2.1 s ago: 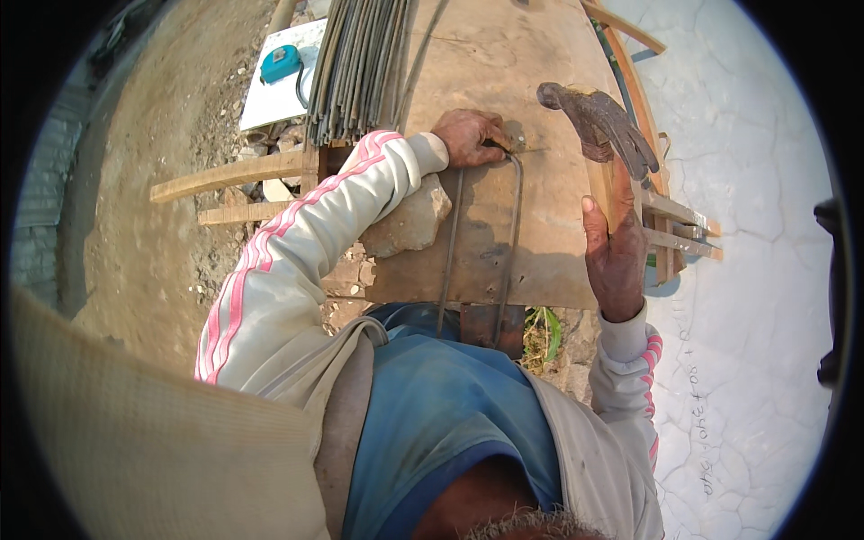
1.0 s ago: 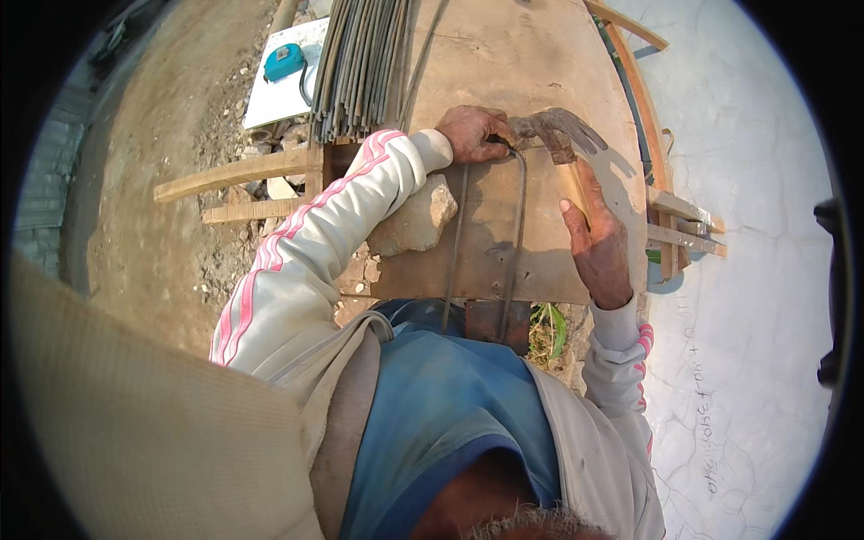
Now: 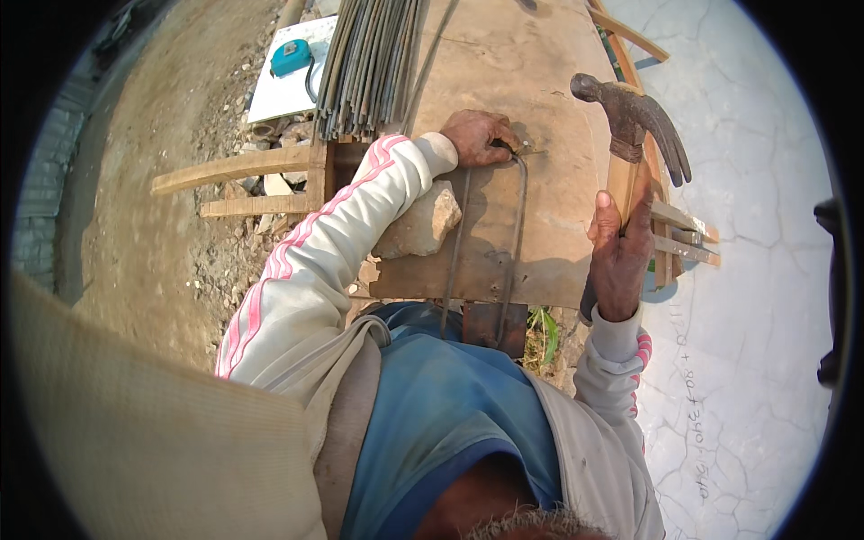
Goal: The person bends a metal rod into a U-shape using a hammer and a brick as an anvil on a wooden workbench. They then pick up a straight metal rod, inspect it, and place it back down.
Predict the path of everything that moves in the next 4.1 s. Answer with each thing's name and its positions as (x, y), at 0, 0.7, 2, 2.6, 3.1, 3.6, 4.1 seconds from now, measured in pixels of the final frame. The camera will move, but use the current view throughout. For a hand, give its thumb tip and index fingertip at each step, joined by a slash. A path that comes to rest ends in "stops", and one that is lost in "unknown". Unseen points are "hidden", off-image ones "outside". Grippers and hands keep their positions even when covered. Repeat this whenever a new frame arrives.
claw hammer: (624, 162) (600, 170) (567, 182) (579, 186) (584, 201) stops
left hand: (508, 159)/(516, 148) (508, 158)/(514, 146) (505, 158)/(511, 144) (489, 104)/(506, 85) (544, 204)/(553, 213) (535, 217)/(530, 208) (523, 219)/(521, 210)
right hand: (595, 199)/(623, 162) (593, 196)/(606, 160) (566, 203)/(579, 165) (574, 191)/(582, 182) (587, 239)/(592, 218) (586, 254)/(601, 236) (576, 230)/(577, 219)

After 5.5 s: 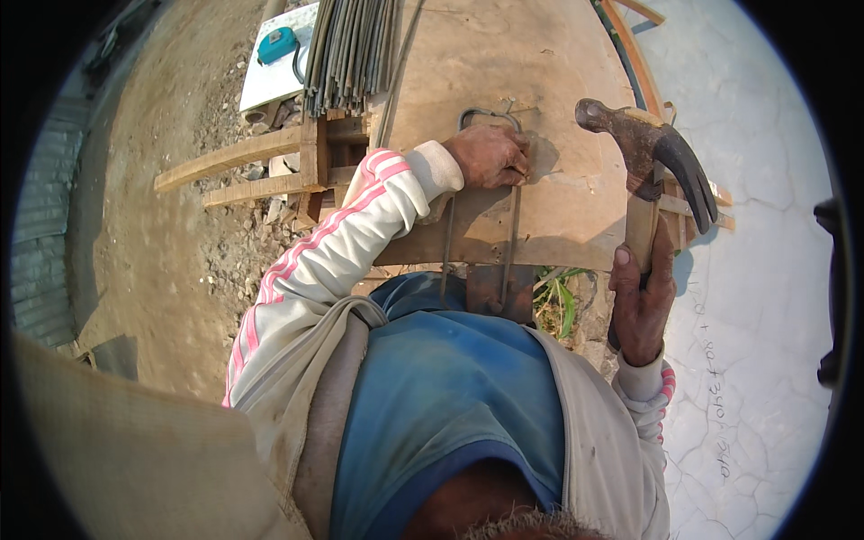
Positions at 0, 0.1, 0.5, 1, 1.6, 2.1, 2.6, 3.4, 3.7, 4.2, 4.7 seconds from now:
claw hammer: (644, 202) (604, 208) (619, 208) (592, 228) (587, 224) (591, 216) (595, 223) (616, 222) (645, 223) (666, 240) (659, 217)
left hand: (520, 182)/(522, 177) (519, 183)/(523, 177) (510, 168)/(523, 161) (507, 150)/(518, 140) (493, 115)/(494, 101) (490, 115)/(490, 102) (493, 117)/(505, 104) stops
right hand: (614, 251)/(639, 214) (600, 253)/(620, 216) (604, 254)/(624, 220) (587, 265)/(604, 229) (588, 258)/(606, 222) (585, 259)/(597, 232) (589, 265)/(603, 238) (609, 263)/(631, 229) (618, 269)/(642, 232) (621, 269)/(653, 233) (633, 264)/(663, 225)

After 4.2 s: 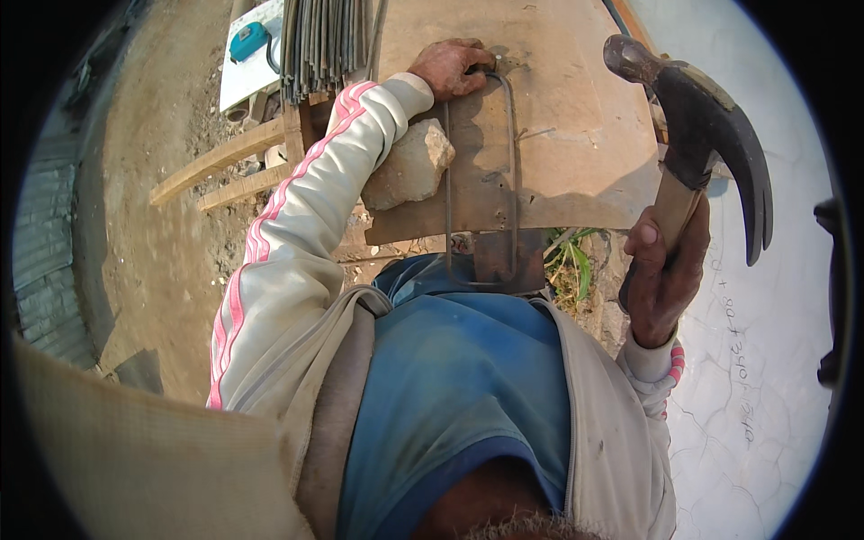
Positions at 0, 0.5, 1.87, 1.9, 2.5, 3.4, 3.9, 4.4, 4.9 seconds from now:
claw hammer: (679, 192) (668, 165) (639, 167) (665, 174) (606, 173) (587, 176) (595, 149) (586, 155) (586, 155)
beige stone chunk: (410, 166) (410, 166) (410, 166) (410, 166) (410, 166) (410, 166) (410, 166) (423, 179) (314, 259)
left hand: (481, 77)/(491, 62) (482, 74)/(487, 60) (480, 74)/(491, 61) (480, 74)/(491, 62) (480, 76)/(493, 62) (481, 78)/(491, 64) (457, 63)/(454, 37) (427, 216)/(419, 136) (347, 277)/(303, 241)
right hand: (634, 225)/(664, 185) (646, 220)/(674, 175) (626, 213)/(648, 174) (632, 216)/(656, 175) (605, 211)/(625, 170) (591, 205)/(602, 166) (591, 163)/(590, 160) (557, 164)/(573, 139) (476, 289)/(491, 267)

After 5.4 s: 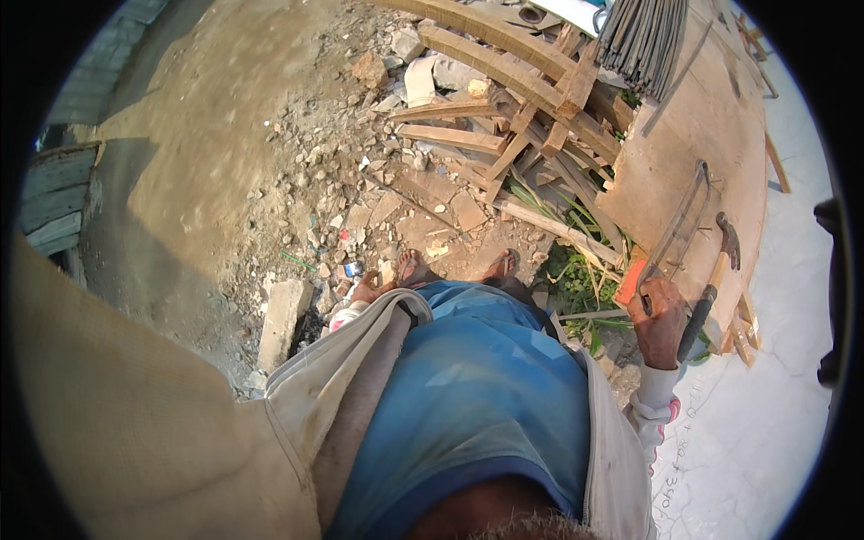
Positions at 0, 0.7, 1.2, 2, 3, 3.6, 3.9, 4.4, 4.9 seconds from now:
beige stone chunk: (382, 277) (362, 237) (376, 307) (361, 284) (363, 277) stops
bent rebar loop: (675, 236) (710, 171) (453, 243) (433, 247) (380, 217) (382, 224) (383, 222) (373, 221) (352, 190)
bent rebar loop: hidden hidden hidden (388, 275) (374, 225) (375, 225) (376, 225) (371, 223) (351, 192)
left hand: (392, 285)/(373, 277) (366, 250)/(350, 238) (385, 312)/(363, 315) (372, 288)/(360, 276) (371, 241)/(378, 241) (370, 238)/(376, 237) (369, 238)/(375, 238) (367, 234)/(371, 238) (348, 222)/(357, 226)
right hand: (638, 298)/(645, 293) (759, 279)/(728, 280) (458, 218)/(461, 230) (444, 253)/(448, 261) (394, 235)/(400, 233) (397, 241)/(403, 237) (394, 241)/(400, 239) (390, 249)/(395, 243) (373, 229)/(378, 213)

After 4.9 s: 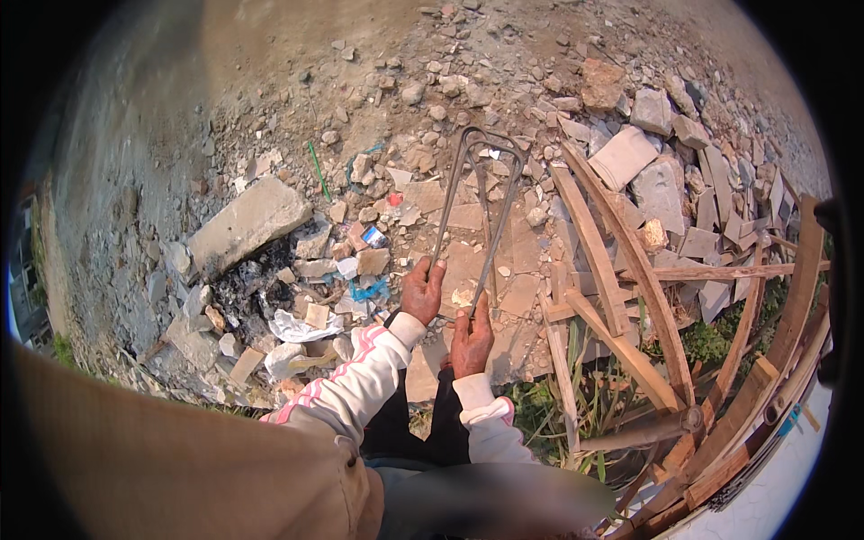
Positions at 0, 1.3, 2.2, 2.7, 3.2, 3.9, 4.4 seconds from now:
bent rebar loop: (479, 223) (510, 395) (520, 377) (514, 360) (486, 355) stops
bent rebar loop: (474, 219) (503, 382) (307, 260) (328, 303) (338, 302) stops
left hand: (440, 263)/(441, 272) (474, 392)/(473, 384) (317, 287)/(316, 295) (328, 321)/(323, 313) (337, 322)/(332, 322) stops
right hand: (462, 314)/(482, 293) (497, 449)/(492, 437) (526, 393)/(517, 398) (528, 377)/(522, 382) (507, 371)/(500, 371) stops

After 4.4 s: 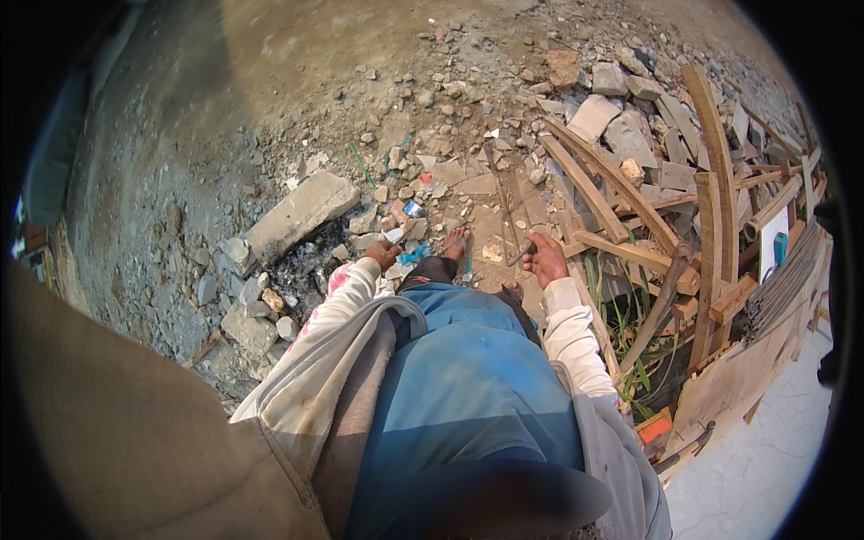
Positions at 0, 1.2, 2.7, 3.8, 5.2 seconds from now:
bent rebar loop: (517, 225) (515, 234) (602, 189) hidden hidden
bent rebar loop: (401, 235) (398, 248) (386, 260) (531, 203) (535, 244)
left hand: (400, 249)/(392, 255) (396, 253)/(393, 262) (386, 271)/(383, 281) (516, 200)/(518, 207) (526, 268)/(521, 260)
right hand: (530, 231)/(526, 236) (526, 238)/(524, 242) (600, 205)/(603, 203) (548, 322)/(548, 319) (554, 329)/(552, 327)

